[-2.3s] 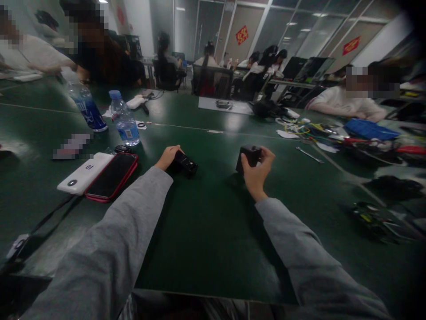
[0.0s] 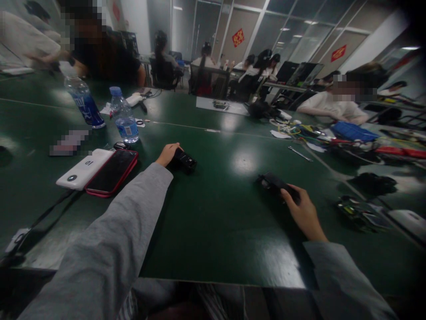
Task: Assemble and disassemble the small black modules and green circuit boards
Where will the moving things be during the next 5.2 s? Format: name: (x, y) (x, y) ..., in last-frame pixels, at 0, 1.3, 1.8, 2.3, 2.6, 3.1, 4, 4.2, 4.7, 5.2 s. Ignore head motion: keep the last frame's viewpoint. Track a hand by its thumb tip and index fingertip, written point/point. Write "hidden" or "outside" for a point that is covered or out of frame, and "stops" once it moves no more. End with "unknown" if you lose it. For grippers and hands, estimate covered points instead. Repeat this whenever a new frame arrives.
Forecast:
black rectangular module: (280, 188) hidden hidden (332, 191) (256, 162) (210, 151) (209, 153) (212, 153) (222, 151) (240, 156)
green circuit board assembly with small screen: (359, 214) (359, 214) (332, 202) (313, 193) (248, 169) (204, 158) (204, 158) (206, 158) (210, 156) (213, 147)

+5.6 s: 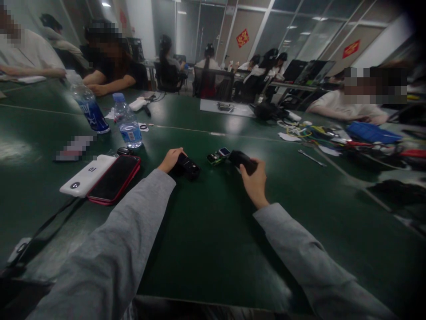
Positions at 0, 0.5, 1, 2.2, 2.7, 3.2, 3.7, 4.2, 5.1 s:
black rectangular module: (243, 162) (234, 146) (210, 146) stops
right hand: (242, 165)/(252, 158) (233, 152)/(241, 146) (210, 154)/(216, 144) stops

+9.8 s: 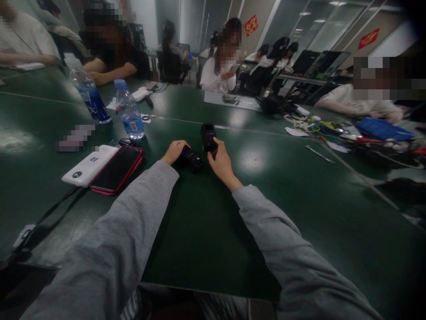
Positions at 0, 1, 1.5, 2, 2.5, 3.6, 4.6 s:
black rectangular module: (209, 139) (209, 139) (209, 138) (211, 140) (213, 140) (214, 150) (236, 142)
right hand: (211, 153)/(214, 138) (210, 154)/(213, 138) (210, 154)/(213, 138) (208, 152)/(212, 145) (210, 151)/(216, 145) (216, 158)/(221, 148) (236, 155)/(246, 143)

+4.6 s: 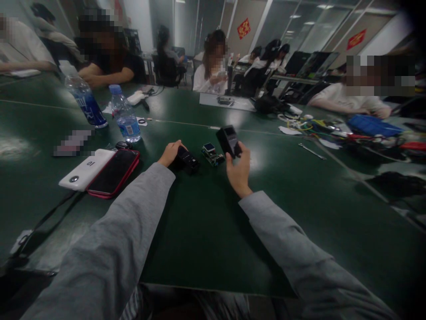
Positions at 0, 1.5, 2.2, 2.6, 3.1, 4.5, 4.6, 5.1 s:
black rectangular module: (229, 142) (223, 149) stops
right hand: (229, 155)/(239, 142) (214, 165)/(214, 153) (214, 165)/(214, 155) unknown

